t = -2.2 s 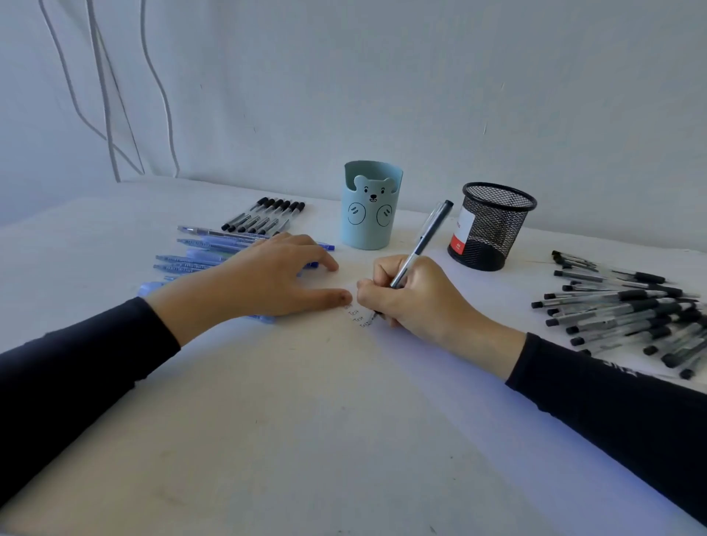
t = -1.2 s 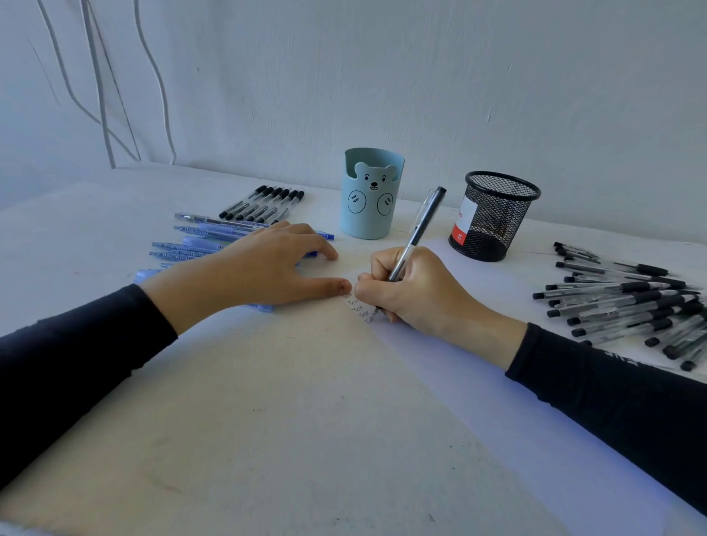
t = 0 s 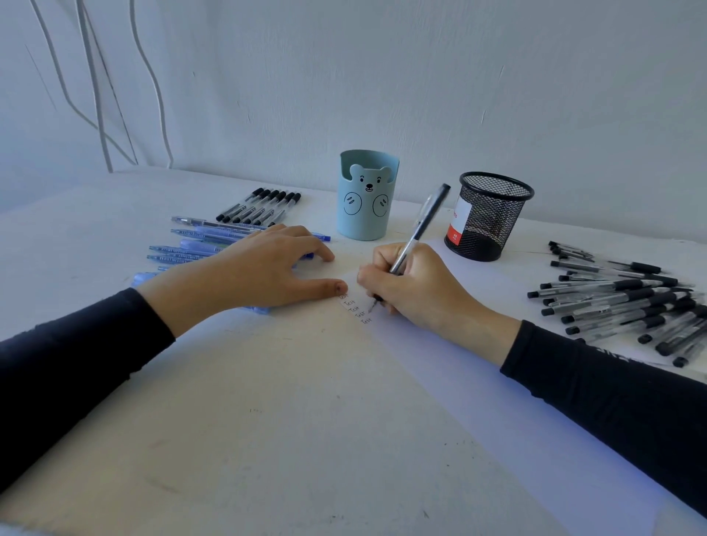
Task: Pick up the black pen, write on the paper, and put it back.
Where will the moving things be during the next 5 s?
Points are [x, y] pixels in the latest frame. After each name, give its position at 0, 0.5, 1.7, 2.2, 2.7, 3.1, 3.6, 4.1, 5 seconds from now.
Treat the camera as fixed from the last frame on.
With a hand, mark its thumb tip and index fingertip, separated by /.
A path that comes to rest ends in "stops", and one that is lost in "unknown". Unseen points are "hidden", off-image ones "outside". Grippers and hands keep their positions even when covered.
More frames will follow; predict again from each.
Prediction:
black gel pen: [410, 248] [415, 226] [435, 322] [311, 147] [290, 206] hidden hidden hidden hidden
black gel pen: hidden hidden hidden [528, 251] [516, 271] [515, 254] [482, 263] [417, 260] [412, 259]
left hand: [344, 287]/[338, 261] [343, 287]/[337, 262] [408, 321]/[418, 317] [308, 165]/[302, 165] [301, 210]/[292, 214] [289, 213]/[281, 216] [342, 242]/[324, 244] [354, 279]/[339, 257] [355, 280]/[339, 257]
right hand: [358, 271]/[389, 291] [406, 225]/[395, 224] [565, 271]/[568, 296] [531, 234]/[522, 238] [466, 309]/[483, 281] [470, 244]/[444, 246] [409, 267]/[418, 279] [356, 282]/[395, 298] [355, 290]/[392, 303]

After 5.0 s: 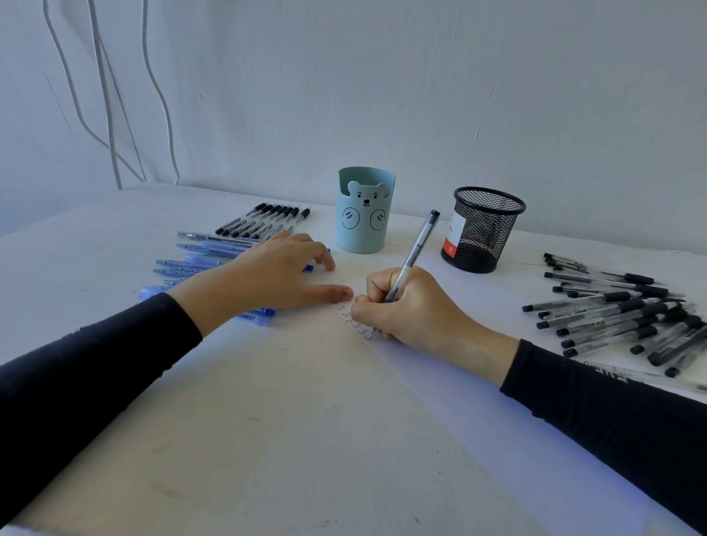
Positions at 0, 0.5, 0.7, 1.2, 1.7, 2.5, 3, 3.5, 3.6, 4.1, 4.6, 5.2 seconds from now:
black gel pen: [405, 272] [409, 273] [407, 272] [410, 271] [418, 240] [407, 316] [430, 321] [275, 169] [265, 196] [262, 210] hidden hidden
black gel pen: hidden hidden hidden hidden hidden hidden [554, 306] [486, 266] [488, 273] [475, 296] [446, 284] [405, 275]
left hand: [351, 292]/[338, 270] [352, 292]/[337, 269] [352, 294]/[337, 271] [352, 292]/[338, 270] [351, 293]/[337, 271] [352, 296]/[335, 273] [407, 314]/[410, 308] [265, 178]/[265, 181] [248, 202]/[245, 215] [269, 214]/[254, 225] [354, 292]/[340, 277] [348, 291]/[341, 276]
right hand: [351, 302]/[387, 314] [354, 300]/[388, 312] [355, 302]/[391, 311] [358, 300]/[393, 311] [402, 217]/[391, 222] [413, 315]/[397, 290] [550, 295]/[530, 300] [471, 265]/[462, 264] [448, 287]/[463, 274] [433, 291]/[423, 254] [361, 302]/[402, 313] [353, 300]/[389, 318]

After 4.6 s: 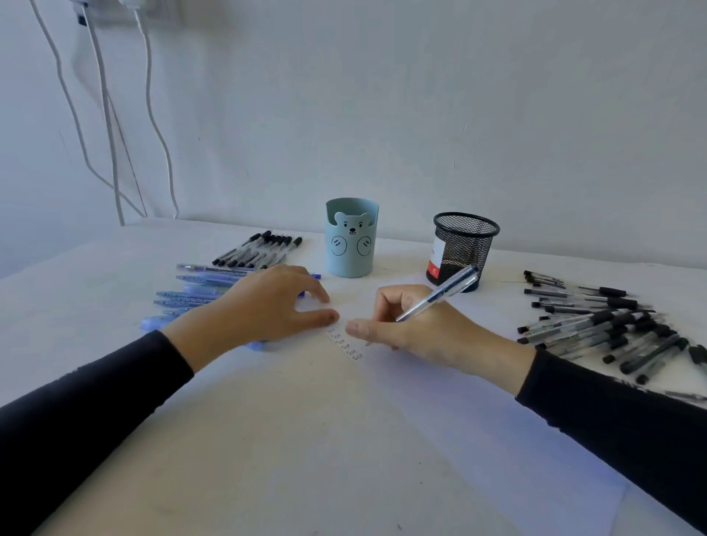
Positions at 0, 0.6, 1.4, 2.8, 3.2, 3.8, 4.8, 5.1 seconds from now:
black gel pen: [423, 305] [387, 298] [388, 296] [399, 282] [409, 313] [402, 346] [270, 235] [258, 241]
black gel pen: hidden hidden hidden hidden hidden hidden [462, 302] [466, 323]
left hand: [342, 316]/[330, 302] [336, 316]/[330, 301] [337, 315]/[331, 301] [336, 315]/[330, 301] [335, 315]/[330, 300] [339, 315]/[335, 304] [262, 243]/[250, 253] [252, 251]/[240, 259]
right hand: [346, 325]/[385, 334] [340, 324]/[374, 339] [344, 325]/[378, 336] [397, 273]/[397, 286] [409, 314]/[389, 306] [426, 324]/[398, 307] [416, 317]/[427, 307] [426, 322]/[435, 314]

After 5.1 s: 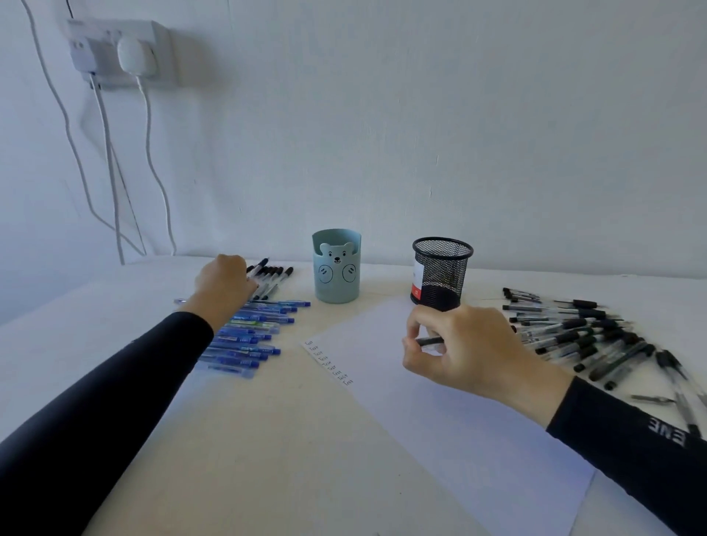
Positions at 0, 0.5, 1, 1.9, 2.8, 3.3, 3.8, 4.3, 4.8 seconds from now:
black gel pen: [440, 340] [412, 307] [383, 324] [383, 325] [384, 324] [398, 297] [387, 344] [385, 369] [392, 361]
left hand: [245, 282]/[233, 291] [335, 324]/[323, 313] [335, 335]/[320, 316] [336, 336]/[322, 315] [336, 336]/[321, 315] [335, 336]/[321, 316] [335, 337]/[320, 317] [338, 333]/[330, 317] [370, 365]/[379, 357]
right hand: [402, 341]/[413, 333] [400, 265]/[368, 284] [340, 346]/[375, 353] [340, 351]/[375, 354] [345, 352]/[378, 350] [354, 304]/[377, 338] [379, 344]/[378, 347] [389, 353]/[374, 337] [492, 354]/[488, 346]

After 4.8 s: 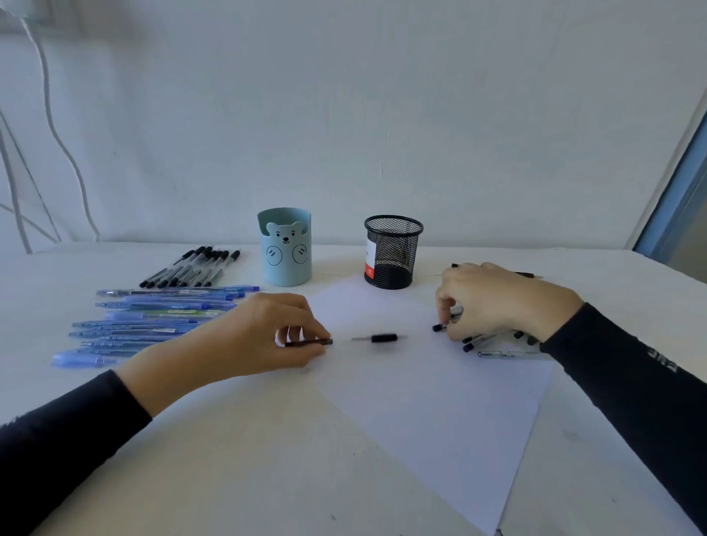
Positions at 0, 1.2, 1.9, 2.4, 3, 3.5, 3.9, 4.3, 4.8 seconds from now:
black gel pen: [462, 318] [395, 271] [340, 311] [339, 313] [340, 312] [343, 311] [342, 311] [341, 280] [349, 343]
left hand: [322, 347]/[332, 337] [265, 297]/[261, 294] [284, 328]/[279, 310] stops
right hand: [442, 327]/[438, 320] [359, 249]/[330, 253] [290, 338]/[328, 345] [291, 341]/[325, 349] [293, 342]/[328, 349] [295, 340]/[327, 348] [297, 339]/[327, 348] [320, 254]/[309, 263] [336, 344]/[319, 327]

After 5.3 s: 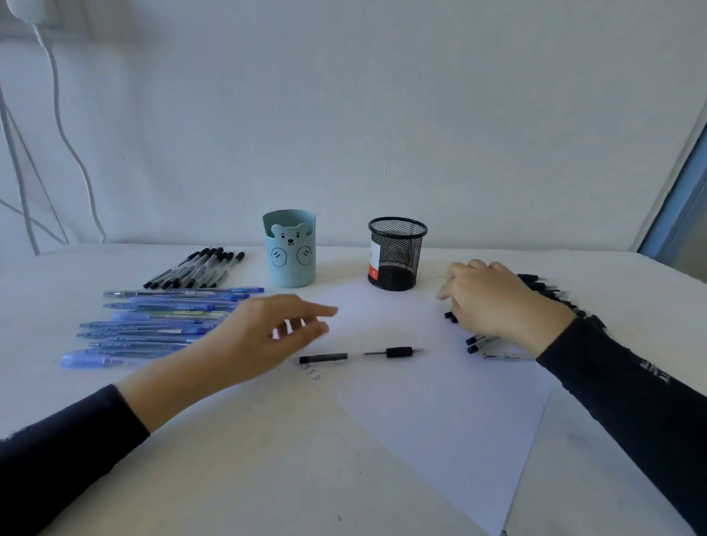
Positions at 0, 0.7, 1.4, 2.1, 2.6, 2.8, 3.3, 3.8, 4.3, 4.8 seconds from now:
black gel pen: [360, 356] [227, 210] [205, 264] hidden hidden hidden hidden hidden hidden hidden
black gel pen: hidden [403, 275] [402, 307] [352, 310] [346, 314] [347, 312] [349, 313] [351, 309] [351, 311] [350, 268]
left hand: [325, 326]/[335, 314] [224, 222]/[224, 224] [225, 263]/[209, 268] [293, 322]/[290, 308] stops
right hand: [455, 294]/[438, 295] [385, 276]/[378, 270] [369, 291]/[344, 270] [303, 340]/[342, 349] [300, 346]/[331, 359] [301, 343]/[334, 356] [304, 347]/[335, 357] [307, 346]/[338, 352] [309, 343]/[341, 352] [343, 275]/[338, 277]

